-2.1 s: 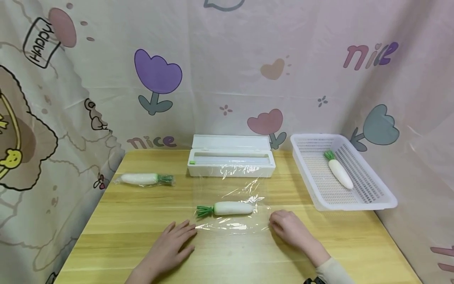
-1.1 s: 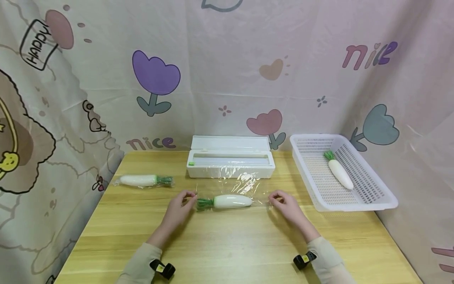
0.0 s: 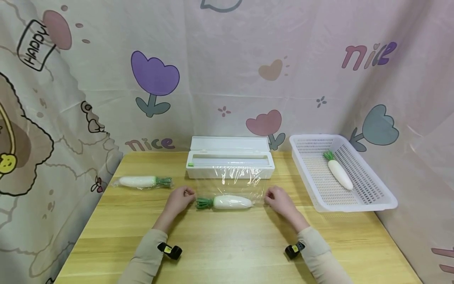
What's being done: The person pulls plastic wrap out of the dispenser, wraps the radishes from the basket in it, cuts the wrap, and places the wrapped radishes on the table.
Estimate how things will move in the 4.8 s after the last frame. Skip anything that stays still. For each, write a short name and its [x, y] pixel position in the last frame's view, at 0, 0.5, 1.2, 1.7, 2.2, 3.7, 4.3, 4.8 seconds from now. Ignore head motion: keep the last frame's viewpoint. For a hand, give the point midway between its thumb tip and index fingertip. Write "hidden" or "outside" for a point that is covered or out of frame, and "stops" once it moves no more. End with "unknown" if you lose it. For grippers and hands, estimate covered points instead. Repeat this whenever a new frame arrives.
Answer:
white radish with green top: [227, 202] [227, 202] [227, 201] [226, 198] [227, 192] stops
left hand: [189, 197] [193, 196] [209, 204] [214, 200] [213, 191] [211, 186] stops
right hand: [263, 201] [262, 197] [241, 205] [239, 200] [239, 191] [240, 191] [239, 191] [235, 188]

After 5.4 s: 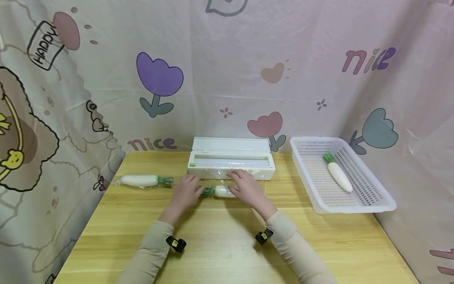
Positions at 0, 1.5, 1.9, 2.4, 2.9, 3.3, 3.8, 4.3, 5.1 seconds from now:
left hand: [199, 184] [184, 165] [185, 165] stops
right hand: [223, 181] [196, 166] [197, 168] [196, 167] [194, 163] [186, 165] [189, 166] [193, 166] [195, 166]

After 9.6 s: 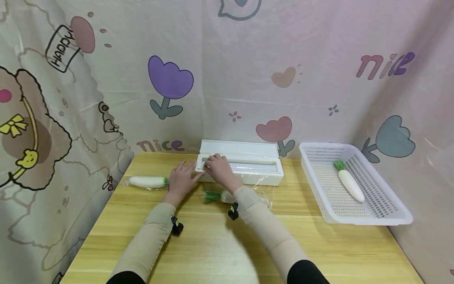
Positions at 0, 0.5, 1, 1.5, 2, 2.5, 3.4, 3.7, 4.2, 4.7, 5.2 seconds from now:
small green cutter slider: [205, 168] hidden hidden hidden hidden hidden hidden [245, 169] hidden hidden hidden
right hand: [199, 168] [204, 168] [206, 168] [211, 168] [211, 169] [211, 169] [232, 170] [241, 171] [257, 172] [270, 173] [279, 173]

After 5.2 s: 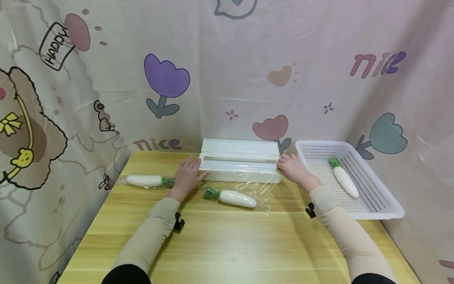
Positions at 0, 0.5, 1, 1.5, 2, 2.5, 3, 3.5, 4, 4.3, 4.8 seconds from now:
sheet of clear plastic wrap: [238, 191] [238, 191] [238, 191] [242, 190] [241, 190] [240, 191] [238, 199] [236, 203] [236, 200] stops
left hand: [199, 167] [199, 167] [199, 166] [203, 175] [206, 173] [205, 175] [195, 192] [192, 205] [188, 194] [201, 183] [220, 192]
right hand: [275, 171] [279, 171] [281, 177] [273, 178] [271, 177] [271, 181] [274, 203] [271, 222] [275, 213] [273, 196] [251, 202]

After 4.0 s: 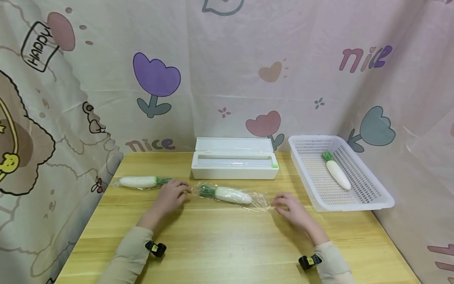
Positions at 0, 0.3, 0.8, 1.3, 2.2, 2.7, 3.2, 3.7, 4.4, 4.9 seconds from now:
white radish with green top: [228, 194] [228, 195] [229, 196] [228, 198] [226, 195] [233, 200] [230, 204] [206, 206] [162, 202] [144, 197]
sheet of clear plastic wrap: [231, 197] [233, 198] [234, 197] [232, 199] [229, 197] [236, 200] [233, 204] [208, 207] [164, 202] [146, 198]
left hand: [183, 193] [195, 182] [215, 191] [207, 199] [204, 187] [208, 206] [205, 212] [178, 204] [130, 203] [113, 199]
right hand: [270, 209] [267, 192] [246, 199] [248, 207] [248, 220] [259, 201] [256, 203] [233, 213] [186, 208] [169, 203]

